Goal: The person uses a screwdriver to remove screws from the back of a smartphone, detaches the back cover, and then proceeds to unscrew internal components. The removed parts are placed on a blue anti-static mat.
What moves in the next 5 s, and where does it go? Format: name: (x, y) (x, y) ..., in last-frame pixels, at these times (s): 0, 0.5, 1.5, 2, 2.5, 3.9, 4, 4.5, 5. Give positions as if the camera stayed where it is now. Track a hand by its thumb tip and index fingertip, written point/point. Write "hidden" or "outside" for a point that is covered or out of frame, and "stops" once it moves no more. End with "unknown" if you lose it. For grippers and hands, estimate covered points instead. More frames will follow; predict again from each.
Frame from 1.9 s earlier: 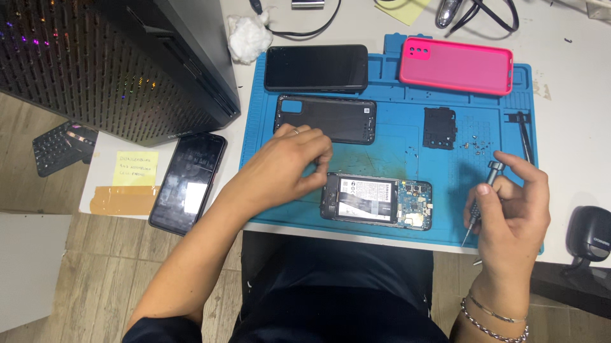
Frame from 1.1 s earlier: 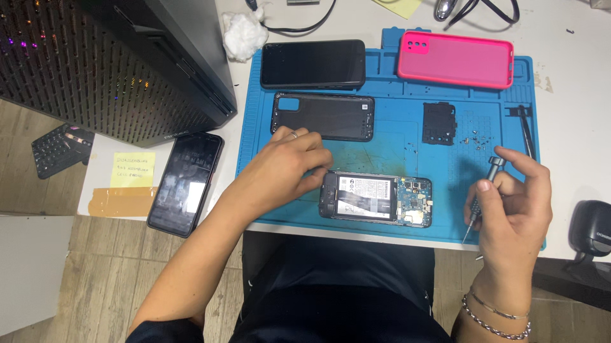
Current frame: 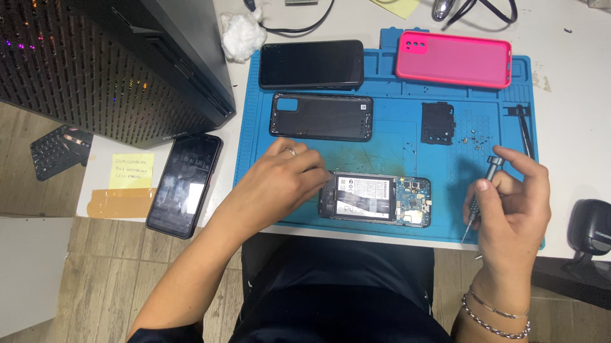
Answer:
left hand: (326, 180)/(320, 180) (312, 167)/(313, 186) (325, 170)/(326, 172) stops

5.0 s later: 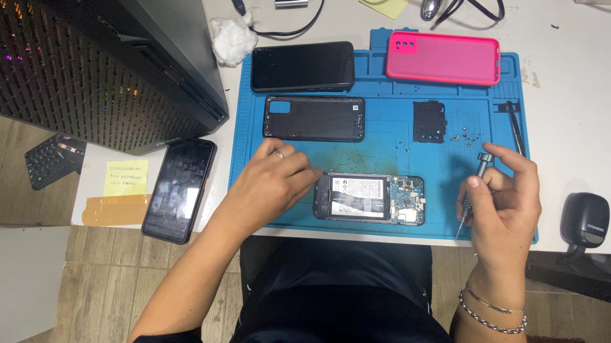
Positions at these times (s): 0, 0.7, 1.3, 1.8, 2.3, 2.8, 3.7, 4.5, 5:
grey metal precision screwdriver: (474, 190) (473, 189) (473, 190) (404, 145) (337, 140) (319, 145) (316, 157) (323, 153) (322, 156)
left hand: (316, 174)/(316, 173) (308, 168)/(314, 172) (308, 171)/(316, 172) (327, 221)/(316, 188) (319, 221)/(299, 197) (319, 223)/(303, 196) (321, 227)/(301, 200) (311, 217)/(282, 198) (279, 195)/(268, 192)
right hand: (473, 174)/(489, 149) (472, 174)/(488, 149) (472, 174)/(487, 149) (392, 153)/(414, 103) (335, 147)/(349, 97) (328, 154)/(324, 101) (317, 166)/(311, 127) (322, 162)/(324, 118) (313, 172)/(316, 129)

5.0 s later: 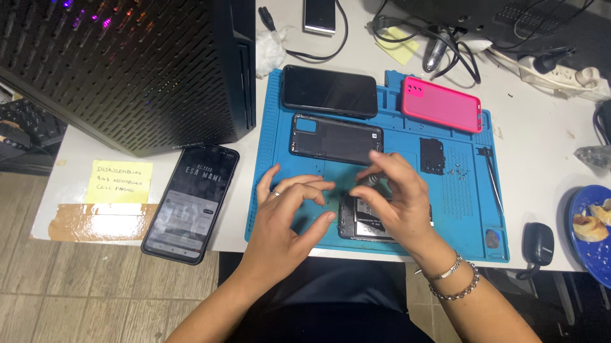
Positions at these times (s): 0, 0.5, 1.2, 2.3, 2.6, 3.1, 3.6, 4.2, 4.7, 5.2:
grey metal precision screwdriver: (368, 180) (373, 185) (365, 185) (376, 174) (376, 171) (435, 174) (489, 207) (497, 212) stops
left hand: (333, 215)/(320, 211) (333, 214)/(324, 208) (344, 216)/(339, 210) (354, 234)/(346, 226) (353, 233)/(345, 225) (332, 211)/(335, 202) (317, 178)/(317, 179) (321, 181)/(317, 183) (319, 181)/(318, 176) (325, 178)/(316, 184)
right hand: (351, 193)/(372, 155) (363, 188)/(377, 156) (366, 197)/(369, 164) (381, 182)/(389, 144) (369, 179)/(390, 137) (408, 175)/(471, 143) (478, 200)/(535, 184) (481, 209)/(535, 190) stops

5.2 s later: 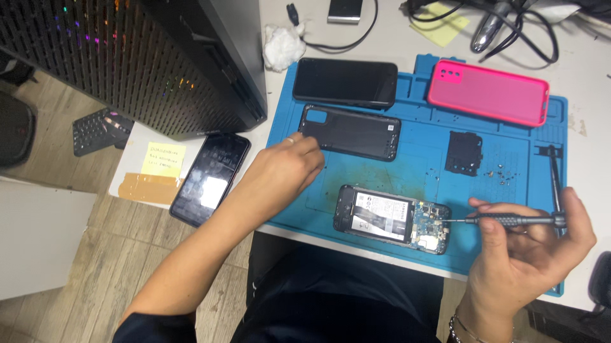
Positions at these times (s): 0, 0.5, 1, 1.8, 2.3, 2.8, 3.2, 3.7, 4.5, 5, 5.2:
grey metal precision screwdriver: (506, 220) (505, 219) (507, 219) (505, 217) (503, 215) (502, 215) (500, 216) (498, 216) (487, 212) (388, 216) (383, 217)
left hand: (320, 165)/(310, 170) (328, 210)/(330, 206) (347, 228)/(344, 228) (348, 227)/(343, 227) (346, 225)/(342, 226) (347, 227)/(346, 226) (346, 226)/(344, 227) (342, 226)/(337, 235) (341, 230)/(340, 228) (336, 230)/(340, 218) (338, 231)/(339, 219)
right hand: (486, 213)/(566, 195) (489, 213)/(567, 195) (488, 214)/(567, 195) (485, 212)/(563, 194) (484, 210)/(562, 192) (483, 209)/(559, 193) (484, 210)/(560, 192) (483, 208)/(557, 191) (471, 203)/(541, 187) (384, 222)/(422, 182) (378, 221)/(415, 182)

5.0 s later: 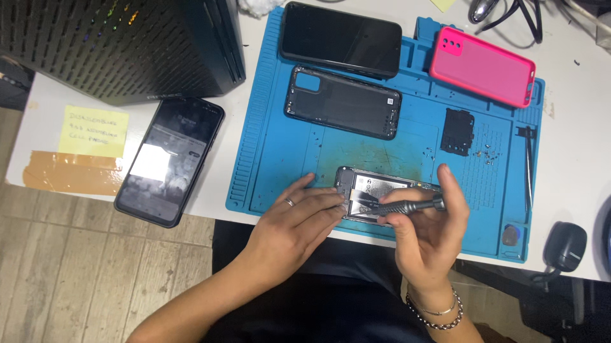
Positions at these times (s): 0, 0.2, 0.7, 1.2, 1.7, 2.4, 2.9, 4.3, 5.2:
grey metal precision screwdriver: (400, 207) (396, 208) (393, 210) (389, 213) (415, 216) (462, 220) (460, 216) (454, 219) (399, 219)
left hand: (339, 221)/(345, 209) (339, 222)/(343, 210) (339, 220)/(340, 209) (337, 223)/(341, 212) (345, 232)/(343, 236) (349, 227)/(350, 225) (356, 225)/(353, 221) (346, 216)/(338, 224) (347, 214)/(334, 224)
right hand: (393, 212)/(443, 172) (389, 212)/(437, 171) (385, 216)/(431, 174) (382, 221)/(427, 185) (408, 222)/(470, 190) (463, 222)/(523, 190) (456, 215)/(515, 186) (448, 218)/(508, 189) (388, 224)/(435, 189)

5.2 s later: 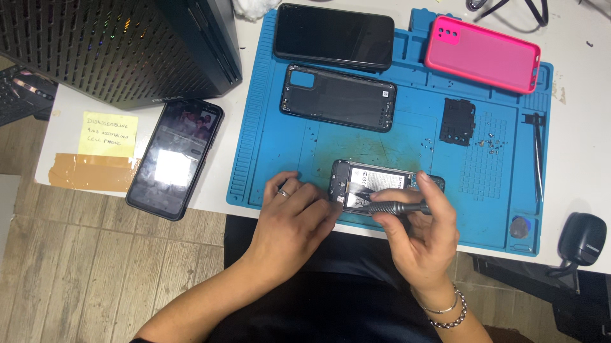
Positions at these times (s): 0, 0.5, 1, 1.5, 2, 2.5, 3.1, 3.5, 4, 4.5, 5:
grey metal precision screwdriver: (389, 208) (386, 208) (370, 218) (398, 210) (425, 211) (419, 214) (392, 212) (388, 211) (383, 209) stops
left hand: (338, 205)/(326, 215) (336, 210)/(334, 203) (334, 209)/(331, 205) (337, 209)/(339, 206) (343, 205)/(332, 212) (345, 207)/(337, 213) (342, 208)/(339, 205) (341, 207)/(337, 208) stops
right hand: (379, 214)/(421, 176) (377, 215)/(419, 179) (365, 226)/(392, 196) (398, 217)/(449, 183) (421, 218)/(477, 184) (416, 220)/(473, 188) (384, 217)/(427, 185) (382, 217)/(421, 184) (379, 217)/(419, 180) stops

